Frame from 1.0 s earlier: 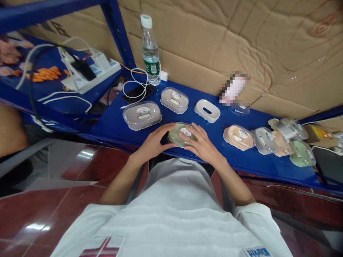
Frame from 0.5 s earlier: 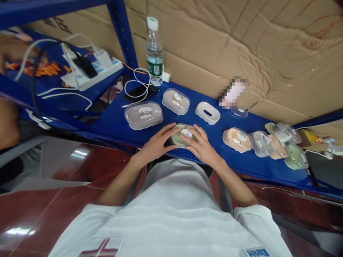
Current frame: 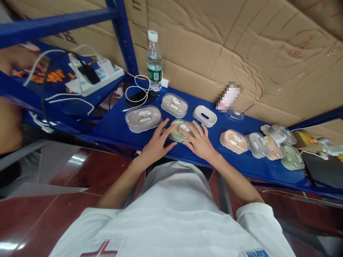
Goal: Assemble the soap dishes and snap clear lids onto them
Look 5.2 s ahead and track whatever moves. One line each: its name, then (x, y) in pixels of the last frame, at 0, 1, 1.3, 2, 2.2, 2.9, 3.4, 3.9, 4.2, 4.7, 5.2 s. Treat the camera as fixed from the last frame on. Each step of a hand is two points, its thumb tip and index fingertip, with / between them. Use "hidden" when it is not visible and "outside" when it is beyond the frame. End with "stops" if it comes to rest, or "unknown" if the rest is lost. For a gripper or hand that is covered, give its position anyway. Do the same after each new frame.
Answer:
green soap dish with clear lid: (181, 131) (181, 107) stops
peach soap dish with clear lid: (234, 141) (234, 141) (234, 141) (234, 141) (234, 141) (234, 141) (213, 127) (208, 125) (208, 126) (205, 129) (202, 122)
pale gray slotted soap dish body: (205, 116) (205, 116) (205, 116) (205, 116) (205, 116) (205, 116) (205, 116) (205, 116) (205, 116) (209, 113) (222, 123)
clear lid with sticker: (235, 115) (234, 116) (237, 116) (207, 107) (207, 107) (206, 105) (206, 105) (206, 105) (206, 105) (211, 110) (224, 120)
left hand: (175, 142)/(176, 125) (200, 135)/(206, 131) (199, 131)/(203, 127) (197, 122)/(200, 120) (197, 121)/(201, 118) (197, 138)/(200, 137) (199, 131)/(205, 128) (196, 123)/(201, 122) (196, 124)/(202, 122) (200, 137)/(201, 132) (198, 127)/(199, 128)
right hand: (184, 141)/(179, 129) (233, 123)/(236, 109) (236, 125)/(236, 114) (205, 118)/(206, 106) (207, 118)/(207, 105) (232, 118)/(230, 111) (226, 114)/(220, 111) (217, 128)/(209, 127) (221, 120)/(213, 118) (211, 119)/(214, 110) (223, 128)/(227, 120)

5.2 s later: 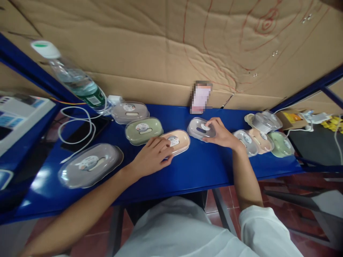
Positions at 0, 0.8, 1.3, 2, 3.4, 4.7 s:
pale gray slotted soap dish body: (201, 130) (199, 159) (197, 158) (185, 174) (172, 172) (173, 172)
clear lid with sticker: (202, 128) (210, 127) (210, 127) (210, 127) (210, 127) (177, 165)
cream soap dish tray: (250, 119) (242, 118) (238, 117) (210, 118) (172, 172) hidden
left hand: (170, 152)/(172, 152) (194, 170)/(197, 168) (192, 167)/(194, 166) (183, 188)/(188, 182) (166, 189)/(170, 179) (171, 186)/(165, 156)
right hand: (203, 140)/(205, 128) (238, 116)/(242, 115) (235, 115)/(237, 112) (220, 119)/(217, 117) (188, 179)/(179, 168) (182, 183)/(172, 172)

